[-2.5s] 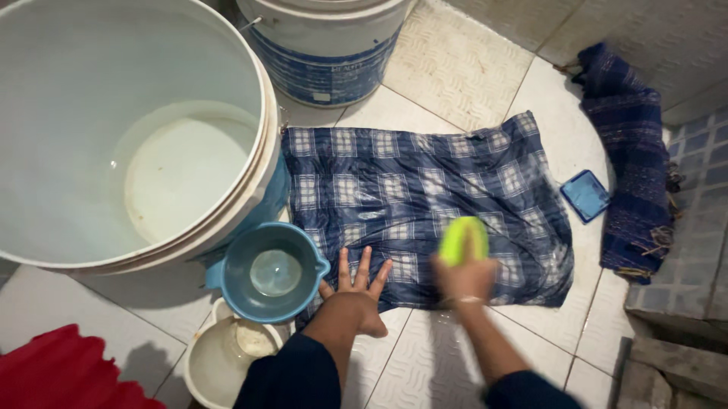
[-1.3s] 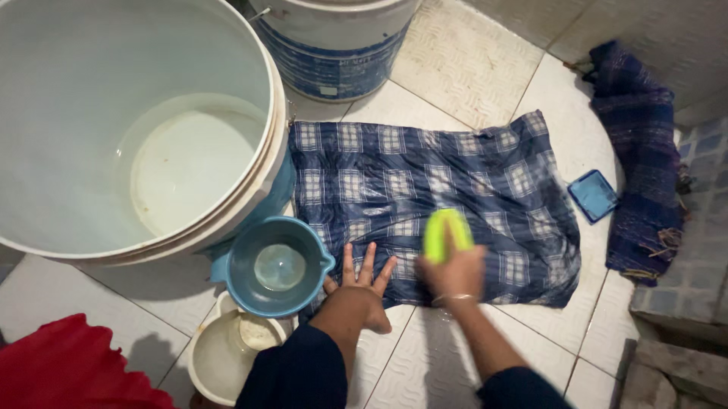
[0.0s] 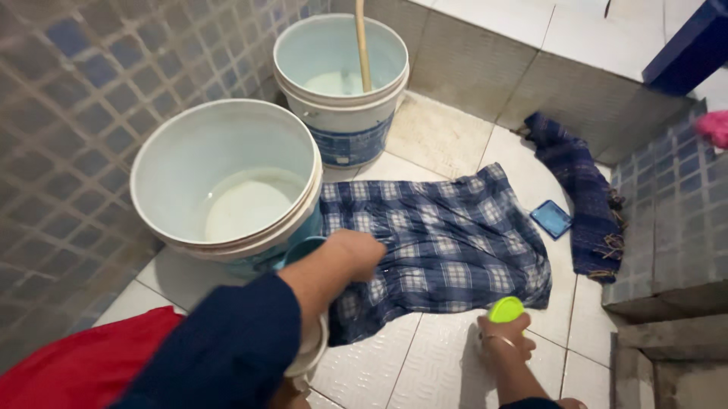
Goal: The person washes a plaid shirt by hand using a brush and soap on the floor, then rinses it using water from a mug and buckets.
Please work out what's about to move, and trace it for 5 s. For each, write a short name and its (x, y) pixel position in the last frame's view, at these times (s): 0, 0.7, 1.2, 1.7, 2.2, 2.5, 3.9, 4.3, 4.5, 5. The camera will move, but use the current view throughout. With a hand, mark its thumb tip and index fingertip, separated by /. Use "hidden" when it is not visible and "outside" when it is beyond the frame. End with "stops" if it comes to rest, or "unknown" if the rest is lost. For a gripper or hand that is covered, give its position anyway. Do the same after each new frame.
lime green scrub brush: (504, 315) (481, 339) stops
blue plastic mug: (305, 253) (314, 271) (313, 270) (311, 267) (327, 258) (371, 247) (420, 230) (407, 223) (399, 219) (295, 137)
left hand: (370, 278)/(373, 262) (329, 322)/(320, 306) (324, 295)/(326, 296) (323, 297)/(326, 298) (344, 285)/(346, 286) (374, 280)/(376, 277) (399, 238)/(383, 212) (362, 224)/(372, 193) (360, 208)/(362, 186) (265, 146)/(256, 144)
right hand: (479, 316)/(526, 313) (420, 310)/(429, 301) (415, 309)/(422, 305) (466, 321)/(476, 318) (452, 324)/(464, 317) (452, 290)/(462, 288) (441, 244)/(465, 235) (421, 249)/(459, 219) (406, 257)/(421, 244) (397, 232)/(406, 222)

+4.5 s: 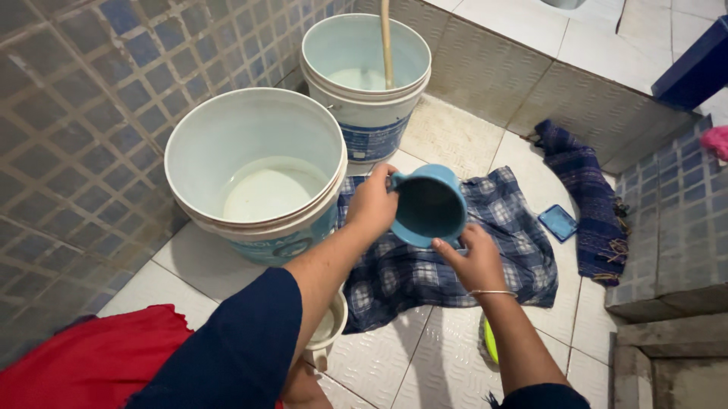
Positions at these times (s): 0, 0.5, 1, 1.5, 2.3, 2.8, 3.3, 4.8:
blue plastic mug: (428, 208) (332, 123) (291, 124) (302, 151) (314, 133) stops
white mug with cartoon print: (326, 320) (326, 320) (326, 320) (326, 320) (388, 240) (473, 106) outside outside
left hand: (392, 196)/(394, 174) (302, 130)/(293, 129) (263, 142)/(257, 141) (278, 154)/(275, 161) (387, 187)/(386, 177) (408, 130)/(405, 127) (400, 48)/(398, 47) (361, 99)/(359, 54)
right hand: (434, 245)/(447, 234) (424, 221)/(433, 212) (415, 241)/(417, 240) (385, 273)/(390, 270) (407, 260)/(406, 272) (460, 156)/(460, 171) (443, 71)/(444, 86) (373, 69)/(382, 74)

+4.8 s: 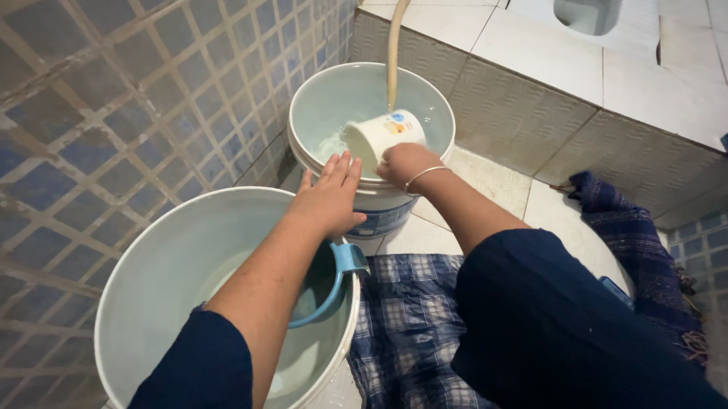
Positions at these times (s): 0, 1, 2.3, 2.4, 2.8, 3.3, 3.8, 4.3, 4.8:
white mug with cartoon print: (384, 139) (494, 188) (488, 404) (490, 399) (492, 408) outside (565, 403) (508, 360) (393, 360)
left hand: (362, 220)/(357, 159) (396, 225)/(395, 159) (406, 364)/(407, 362) (414, 366)/(415, 356) (452, 381)/(462, 377) outside (568, 348)/(549, 351) (516, 344)/(498, 342) (417, 399)/(411, 397)
right hand: (376, 169)/(388, 170) (539, 182)/(531, 200) (505, 378)/(509, 404) (505, 380)/(509, 408) (523, 376)/(537, 408) (529, 379)/(519, 388) (541, 336)/(528, 338) (580, 384)/(606, 373) outside/(571, 408)

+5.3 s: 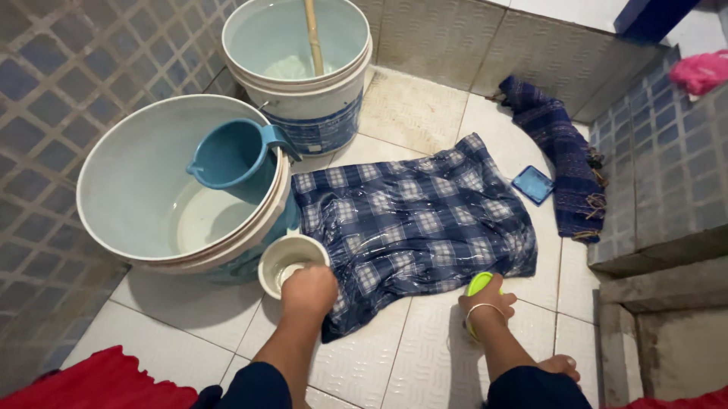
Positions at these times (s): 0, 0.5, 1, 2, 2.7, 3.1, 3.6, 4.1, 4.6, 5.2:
lime green scrub brush: (479, 300) (459, 289) (460, 286) (493, 230) (391, 249) (457, 215) (469, 208) (474, 217) (470, 218) (477, 217)
white mug with cartoon print: (292, 267) (277, 293) (282, 314) stops
left hand: (324, 281)/(323, 285) (312, 299)/(311, 306) (346, 278)/(330, 256) (388, 305)/(359, 241) (386, 306)/(361, 243) stops
right hand: (460, 301)/(496, 275) (442, 287)/(482, 264) (446, 275)/(481, 267) (469, 226)/(490, 207) (379, 257)/(395, 226) (431, 219)/(444, 196) (443, 206)/(461, 186) (445, 216)/(462, 196) stops

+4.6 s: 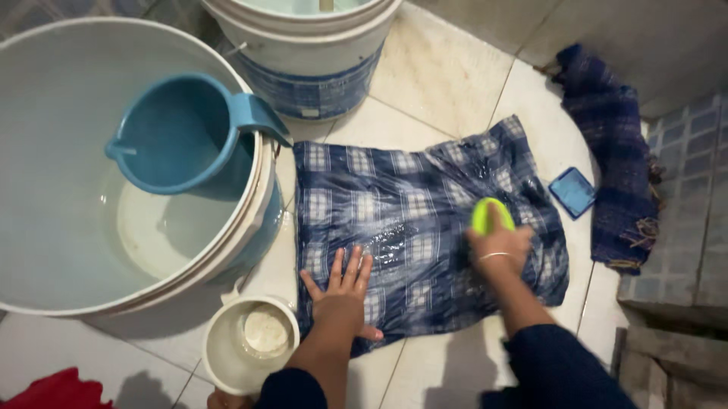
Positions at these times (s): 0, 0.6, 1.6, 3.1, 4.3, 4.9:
blue plaid shirt: (427, 236) (427, 236) (427, 236) (427, 236) (427, 236) (451, 238)
lime green scrub brush: (493, 226) (501, 227) (411, 242) (507, 224) (602, 274) (611, 291)
left hand: (381, 343)/(366, 255) (383, 343)/(365, 254) (383, 339)/(367, 251) (385, 340)/(370, 252) (388, 340)/(373, 252) (380, 237)/(341, 206)
right hand: (465, 230)/(491, 203) (467, 233)/(492, 203) (390, 260)/(409, 223) (477, 227)/(512, 206) (573, 262)/(614, 256) (531, 225)/(578, 207)

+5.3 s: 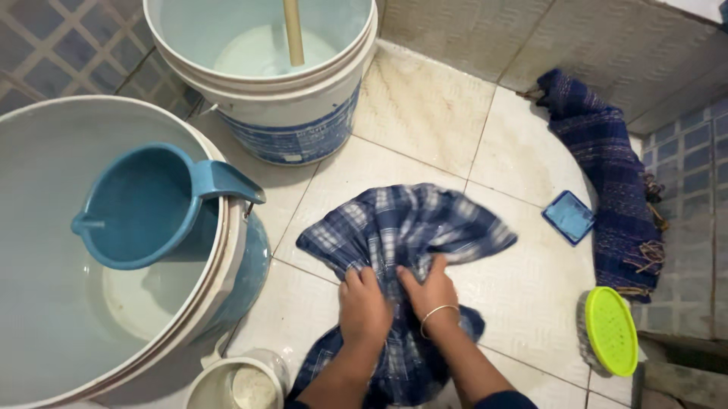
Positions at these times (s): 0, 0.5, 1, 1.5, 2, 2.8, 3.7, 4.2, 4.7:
blue plaid shirt: (400, 267) (416, 295) (401, 315) (408, 293) (405, 305) (401, 303) (399, 303) (405, 284) (415, 278)
left hand: (393, 299)/(371, 277) (387, 272)/(374, 276) (403, 245)/(379, 222) (411, 226)/(389, 200) (413, 237)/(399, 234) (406, 222)/(393, 227) (399, 246)/(392, 235) (405, 224)/(395, 219) (435, 184)/(418, 160)
right hand: (408, 272)/(448, 263) (457, 254)/(462, 280) (412, 248)/(416, 248) (419, 216)/(431, 200) (421, 229)/(421, 236) (411, 220)/(411, 229) (402, 247)/(409, 234) (409, 215)/(412, 224) (442, 155)/(444, 157)

